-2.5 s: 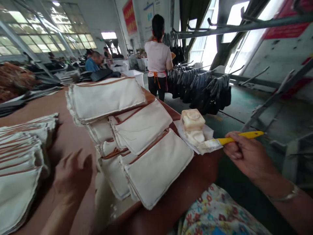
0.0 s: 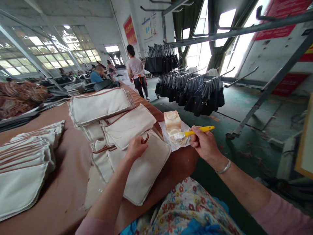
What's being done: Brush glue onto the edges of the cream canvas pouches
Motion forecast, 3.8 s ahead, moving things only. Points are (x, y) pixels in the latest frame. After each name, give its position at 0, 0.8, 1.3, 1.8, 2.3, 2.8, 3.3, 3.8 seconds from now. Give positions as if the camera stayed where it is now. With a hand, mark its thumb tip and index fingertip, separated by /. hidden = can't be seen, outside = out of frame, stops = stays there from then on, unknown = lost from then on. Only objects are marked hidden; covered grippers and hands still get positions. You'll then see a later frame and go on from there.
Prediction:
yellow-handled glue brush: (193, 132) (171, 128) (180, 126) (179, 142) (270, 92) (186, 134) (172, 135) (168, 128)
cream canvas pouch with brown trim: (142, 166) (151, 170) (154, 172) (156, 175) (150, 131) (133, 179) (141, 179) (148, 181)
left hand: (145, 145)/(145, 145) (155, 153)/(157, 150) (158, 160)/(158, 162) (160, 163)/(162, 164) (104, 134)/(98, 125) (114, 158)/(114, 157) (142, 147)/(142, 147) (151, 156)/(153, 152)
right hand: (193, 128)/(193, 131) (168, 123)/(172, 127) (175, 123)/(178, 126) (173, 137)/(178, 139) (278, 86)/(286, 92) (189, 126)/(195, 132) (169, 131)/(174, 133) (164, 124)/(166, 128)

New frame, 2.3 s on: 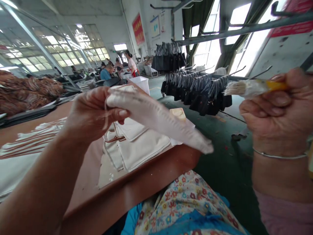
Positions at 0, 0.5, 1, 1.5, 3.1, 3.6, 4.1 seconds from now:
yellow-handled glue brush: (267, 87) (191, 126) (177, 128) (174, 121) hidden (180, 138) (190, 138)
cream canvas pouch with brown trim: (159, 121) (140, 168) (147, 168) (153, 169) (30, 180) stops
cream canvas pouch with brown trim: (133, 131) (133, 131) (133, 131) (133, 131) (133, 131) (133, 131) (139, 114)
left hand: (128, 115)/(121, 110) (124, 146)/(124, 146) (149, 139)/(148, 139) (157, 145)/(159, 142) (28, 153)/(16, 153) (119, 122)/(118, 120) (142, 113)/(141, 110)
right hand: (274, 82)/(280, 87) (194, 119)/(199, 124) (175, 123)/(180, 126) (171, 117)/(173, 121) unknown

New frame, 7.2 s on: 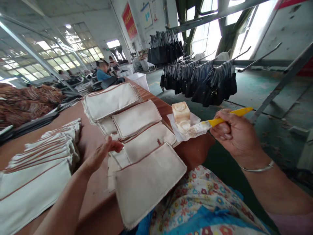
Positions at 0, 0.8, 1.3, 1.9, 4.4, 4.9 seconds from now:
yellow-handled glue brush: (218, 121) (206, 129) (200, 134) (179, 130) hidden hidden
cream canvas pouch with brown trim: (149, 183) (152, 180) (151, 179) (157, 181) (54, 193) (54, 193)
cream canvas pouch with brown trim: (112, 101) (112, 101) (112, 101) (112, 101) (112, 101) (110, 91)
left hand: (115, 139)/(123, 150) (152, 168)/(150, 170) (158, 148)/(155, 150) (166, 156)/(167, 155) (105, 110)/(110, 103) (94, 95)/(96, 94)
right hand: (218, 114)/(224, 121) (205, 123)/(212, 129) (199, 127)/(204, 131) (174, 129)/(176, 133) unknown

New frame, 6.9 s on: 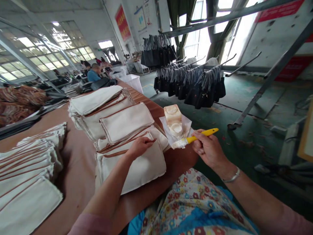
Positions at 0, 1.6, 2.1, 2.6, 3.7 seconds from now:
yellow-handled glue brush: (195, 138) (183, 129) (190, 120) (183, 127) (168, 138)
cream canvas pouch with brown trim: (134, 168) (152, 174) (103, 180) (115, 177) (139, 187)
left hand: (153, 143)/(152, 147) (157, 150)/(152, 155) (102, 136)/(111, 143) (125, 151)/(120, 147) (146, 164)/(149, 161)
right hand: (194, 132)/(197, 136) (184, 122)/(186, 127) (188, 119)/(188, 121) (182, 129)/(181, 130) (164, 137)/(166, 140)

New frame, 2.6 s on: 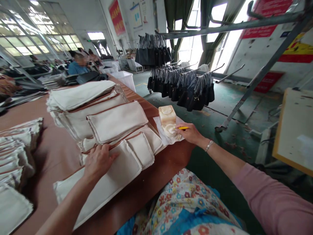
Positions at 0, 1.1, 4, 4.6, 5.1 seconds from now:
yellow-handled glue brush: (179, 129) (166, 140) hidden hidden (162, 137)
cream canvas pouch with brown trim: (103, 183) (132, 192) outside outside outside
left hand: (116, 153)/(110, 148) (141, 167)/(144, 163) outside outside (29, 153)/(33, 145)
right hand: (177, 131)/(176, 131) (161, 138)/(163, 141) unknown

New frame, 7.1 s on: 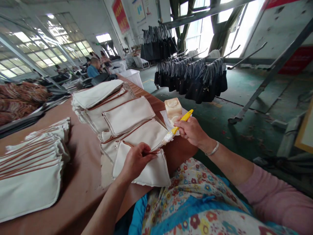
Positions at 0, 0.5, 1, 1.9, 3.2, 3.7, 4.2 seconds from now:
yellow-handled glue brush: (178, 126) (198, 114) (186, 112) (185, 121) (169, 139) hidden hidden
cream canvas pouch with brown trim: (144, 166) (144, 154) (124, 172) (138, 164) (141, 174) (79, 203) outside
left hand: (155, 155)/(149, 153) (146, 136)/(143, 139) (107, 132)/(116, 148) (151, 142)/(152, 144) (152, 157)/(149, 159) (85, 179)/(77, 185) (71, 147)/(71, 142)
right hand: (174, 125)/(177, 125) (197, 109)/(200, 112) (183, 111)/(183, 113) (181, 120)/(182, 121) (166, 134)/(170, 133) unknown

